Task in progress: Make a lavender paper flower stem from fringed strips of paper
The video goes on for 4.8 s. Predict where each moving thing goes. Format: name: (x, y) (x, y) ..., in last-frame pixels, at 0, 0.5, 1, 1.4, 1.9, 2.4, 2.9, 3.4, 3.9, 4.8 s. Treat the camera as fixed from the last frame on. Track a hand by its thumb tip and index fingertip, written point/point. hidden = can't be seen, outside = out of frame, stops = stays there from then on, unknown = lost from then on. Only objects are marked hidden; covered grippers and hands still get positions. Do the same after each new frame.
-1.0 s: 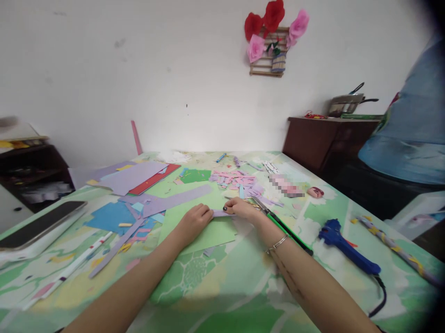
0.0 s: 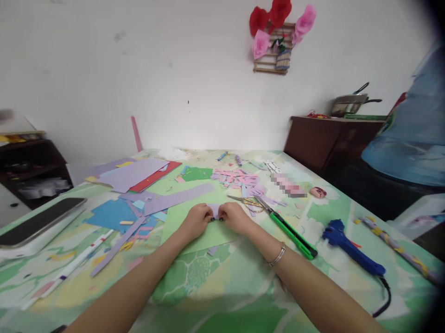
lavender paper strip: (215, 211) (216, 209) (216, 210) (216, 210) (213, 208) (213, 207) (213, 198) (212, 194) (213, 193) (214, 205)
left hand: (209, 215)/(212, 219) (212, 212)/(214, 217) (203, 211)/(199, 215) (204, 209)/(206, 201) (207, 210)/(206, 201) (208, 212)/(207, 200) (206, 202)/(202, 186) (203, 197)/(196, 184) (202, 195)/(196, 184) (204, 207)/(211, 202)
right hand: (226, 217)/(220, 219) (225, 214)/(220, 215) (232, 211)/(230, 211) (228, 211)/(228, 209) (222, 213)/(224, 203) (222, 215)/(221, 208) (224, 211)/(220, 202) (227, 204)/(227, 189) (229, 195)/(234, 188) (229, 204)/(222, 199)

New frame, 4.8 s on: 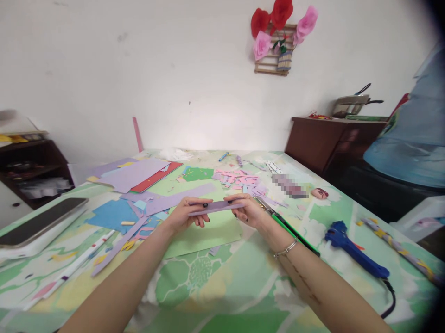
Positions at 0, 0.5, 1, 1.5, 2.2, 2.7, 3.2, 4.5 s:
lavender paper strip: (216, 206) (218, 204) (214, 197) (209, 205) (217, 210) (216, 209) (214, 209) (218, 211)
left hand: (206, 208)/(213, 203) (202, 209)/(204, 209) (205, 203)/(206, 192) (198, 198)/(197, 195) (211, 211)/(210, 215) (210, 210)/(209, 214) (205, 212)/(205, 215) (212, 211)/(215, 214)
right hand: (231, 205)/(223, 200) (238, 203)/(235, 201) (228, 201)/(228, 188) (228, 208)/(222, 209) stops

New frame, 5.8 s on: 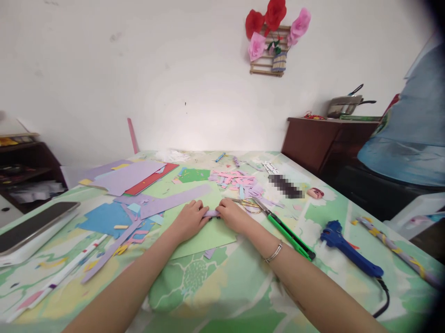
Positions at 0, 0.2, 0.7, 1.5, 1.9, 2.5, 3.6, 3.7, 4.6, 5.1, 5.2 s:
lavender paper strip: (212, 213) (211, 214) (212, 213) (221, 209) (219, 207) (216, 204) (214, 208) (214, 208) (217, 214) (220, 220) (221, 219)
left hand: (211, 216)/(209, 212) (211, 216)/(207, 215) (209, 216)/(203, 217) (219, 215)/(215, 220) (219, 215)/(216, 218) (215, 212)/(208, 213) (217, 214)/(217, 219) (215, 211)/(216, 216) (217, 211)/(219, 223) (222, 218)/(228, 224) (222, 219)/(229, 225)
right hand: (218, 214)/(219, 215) (219, 214)/(219, 216) (218, 212)/(220, 213) (225, 194)/(229, 188) (223, 197)/(228, 186) (224, 198)/(226, 192) (218, 206)/(219, 208) (218, 205)/(219, 201) (219, 211)/(213, 201) (222, 206)/(217, 209) (224, 204)/(218, 207)

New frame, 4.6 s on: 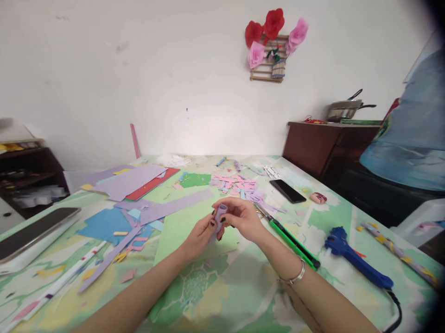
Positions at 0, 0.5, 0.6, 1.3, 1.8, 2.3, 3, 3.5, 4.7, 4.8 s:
lavender paper strip: (218, 221) (221, 226) (222, 226) (220, 218) (220, 225) (231, 227) (240, 226) (241, 228) (245, 223) (245, 223)
left hand: (217, 217)/(220, 230) (223, 225)/(230, 231) (223, 226)/(230, 231) (228, 224)/(222, 228) (225, 228)/(221, 235) (230, 239)/(230, 228) (235, 243)/(234, 229) (237, 245)/(240, 233) (230, 245)/(236, 240) (227, 244)/(232, 239)
right hand: (220, 217)/(214, 208) (223, 212)/(218, 216) (225, 210)/(219, 214) (227, 199)/(223, 201) (228, 198)/(227, 205) (251, 194)/(247, 204) (261, 197)/(255, 209) (263, 201)/(259, 211) (271, 192)/(264, 204) (274, 192)/(263, 204)

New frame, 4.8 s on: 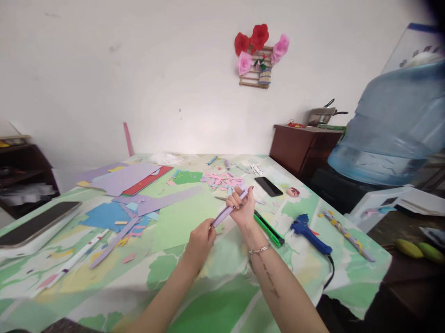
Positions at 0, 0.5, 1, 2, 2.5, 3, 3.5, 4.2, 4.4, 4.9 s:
lavender paper strip: (227, 211) (229, 214) (227, 215) (216, 203) (214, 203) (213, 204) (216, 209) (215, 211) (214, 210) (215, 204)
left hand: (213, 227)/(217, 224) (216, 229)/(221, 227) (215, 231)/(218, 234) (207, 219)/(208, 223) (206, 218)/(207, 222) (206, 218)/(205, 223) (208, 227)/(212, 230) (221, 212)/(220, 210) (221, 210)/(220, 212) (216, 209)/(218, 215)
right hand: (251, 186)/(242, 195) (244, 186)/(244, 198) (239, 187)/(242, 197) (223, 199)/(221, 190) (212, 209)/(211, 200) (216, 202)/(214, 193) (221, 196)/(220, 191) (212, 203)/(214, 201) (213, 200)/(214, 199) (220, 196)/(215, 193)

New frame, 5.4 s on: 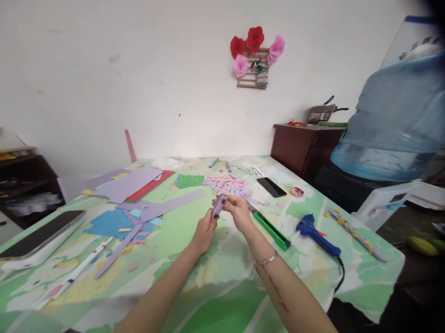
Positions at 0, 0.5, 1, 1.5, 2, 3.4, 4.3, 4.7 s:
lavender paper strip: (218, 207) (218, 210) (217, 209) (218, 210) (217, 210) (221, 221) stops
left hand: (218, 214)/(219, 219) (216, 212)/(220, 220) (216, 212)/(219, 219) (217, 214)/(219, 211) (216, 212)/(214, 201) (222, 219)/(223, 226) stops
right hand: (222, 200)/(218, 196) (221, 203)/(221, 196) (220, 202)/(223, 198) (220, 204)/(224, 199) (220, 202)/(220, 194) (223, 208)/(219, 207) (224, 211)/(217, 208) (221, 211)/(216, 210)

